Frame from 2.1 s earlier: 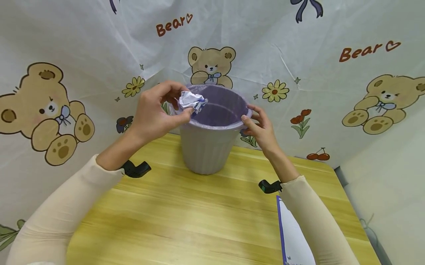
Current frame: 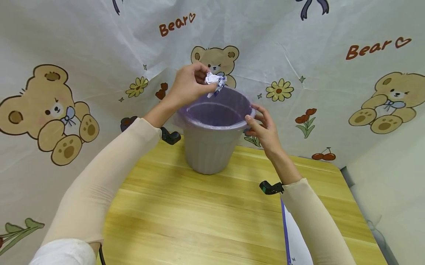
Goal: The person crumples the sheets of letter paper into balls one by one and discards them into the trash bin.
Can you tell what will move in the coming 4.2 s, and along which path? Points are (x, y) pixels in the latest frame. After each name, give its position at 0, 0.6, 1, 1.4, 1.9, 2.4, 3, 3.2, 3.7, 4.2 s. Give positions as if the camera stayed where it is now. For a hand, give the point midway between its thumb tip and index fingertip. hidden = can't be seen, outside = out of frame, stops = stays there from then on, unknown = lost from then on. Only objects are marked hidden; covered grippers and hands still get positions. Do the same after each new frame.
crumpled paper ball: (216, 82) (215, 92) (220, 99) hidden hidden hidden hidden hidden hidden hidden
purple-bordered letter paper: (297, 241) (297, 241) (297, 241) (297, 241) (297, 241) (297, 241) (297, 241) (297, 241) (297, 241) (304, 224)
left hand: (215, 81) (215, 90) (220, 96) (220, 95) (219, 92) (210, 103) (193, 127) (189, 140) (191, 172) (192, 191)
right hand: (253, 111) (253, 111) (254, 111) (253, 111) (253, 111) (263, 122) (283, 154) (295, 170) (317, 207) (325, 225)

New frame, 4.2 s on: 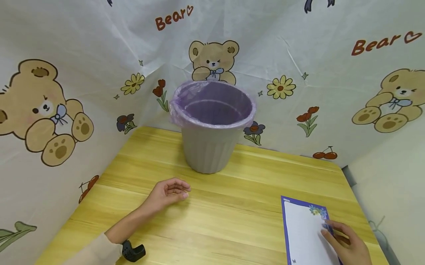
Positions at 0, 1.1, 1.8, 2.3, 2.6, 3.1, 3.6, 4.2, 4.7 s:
purple-bordered letter paper: (308, 235) (281, 237) (237, 225) (225, 223) (223, 224) (223, 225) (222, 228) (228, 222) (235, 219)
left hand: (190, 192) (199, 204) (208, 212) (215, 214) (212, 216) (210, 220) (209, 223) (211, 211) (217, 213)
right hand: (327, 227) (296, 227) (248, 215) (237, 215) (241, 219) (242, 226) (239, 230) (248, 220) (249, 215)

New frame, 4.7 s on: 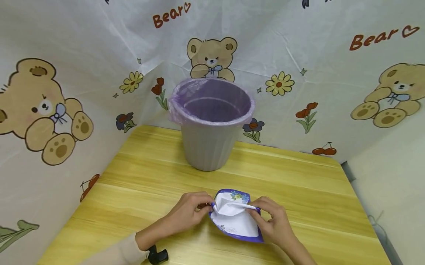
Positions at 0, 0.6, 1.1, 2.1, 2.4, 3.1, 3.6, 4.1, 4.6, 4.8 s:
purple-bordered letter paper: (235, 214) (225, 212) (235, 208) (223, 204) (223, 204) (229, 209) (229, 210) (229, 212) (227, 213) (226, 215)
left hand: (217, 210) (220, 210) (227, 203) (220, 204) (220, 204) (229, 208) (234, 217) (229, 215) (228, 217) (228, 219)
right hand: (249, 211) (231, 217) (241, 210) (232, 206) (227, 214) (237, 223) (236, 225) (241, 212) (233, 218) (234, 224)

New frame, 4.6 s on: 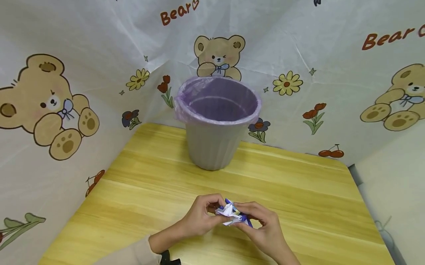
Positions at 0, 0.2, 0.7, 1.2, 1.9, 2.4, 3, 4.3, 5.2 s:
purple-bordered letter paper: (232, 213) (230, 215) (238, 205) (230, 213) (228, 216) (234, 228) (232, 224) (230, 211) (236, 219)
left hand: (232, 217) (233, 220) (235, 208) (233, 212) (227, 216) (231, 224) (231, 225) (228, 212) (235, 221)
right hand: (238, 219) (239, 225) (248, 218) (238, 225) (236, 224) (240, 227) (239, 226) (242, 216) (242, 220)

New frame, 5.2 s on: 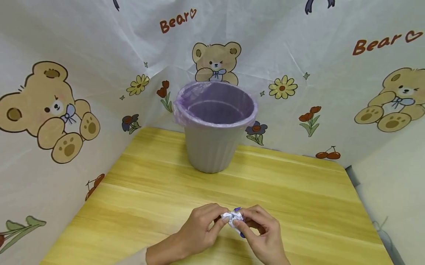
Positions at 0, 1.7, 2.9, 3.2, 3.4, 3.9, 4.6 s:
purple-bordered letter paper: (234, 219) (217, 222) (230, 226) (228, 221) stops
left hand: (233, 221) (235, 231) (229, 226) (228, 222) (227, 223) (232, 221) (226, 224)
right hand: (240, 220) (232, 229) (240, 228) (237, 225) (235, 227) stops

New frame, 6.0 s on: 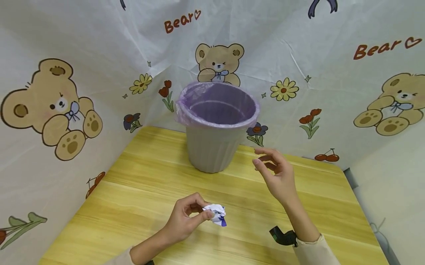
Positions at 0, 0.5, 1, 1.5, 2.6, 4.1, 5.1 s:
purple-bordered letter paper: (216, 214) (215, 217) (213, 219) (213, 221) (208, 211) (200, 162) (198, 125)
left hand: (211, 214) (210, 216) (208, 218) (208, 219) (204, 211) (196, 163) (193, 124)
right hand: (258, 157) (263, 136) (261, 119) (257, 110) stops

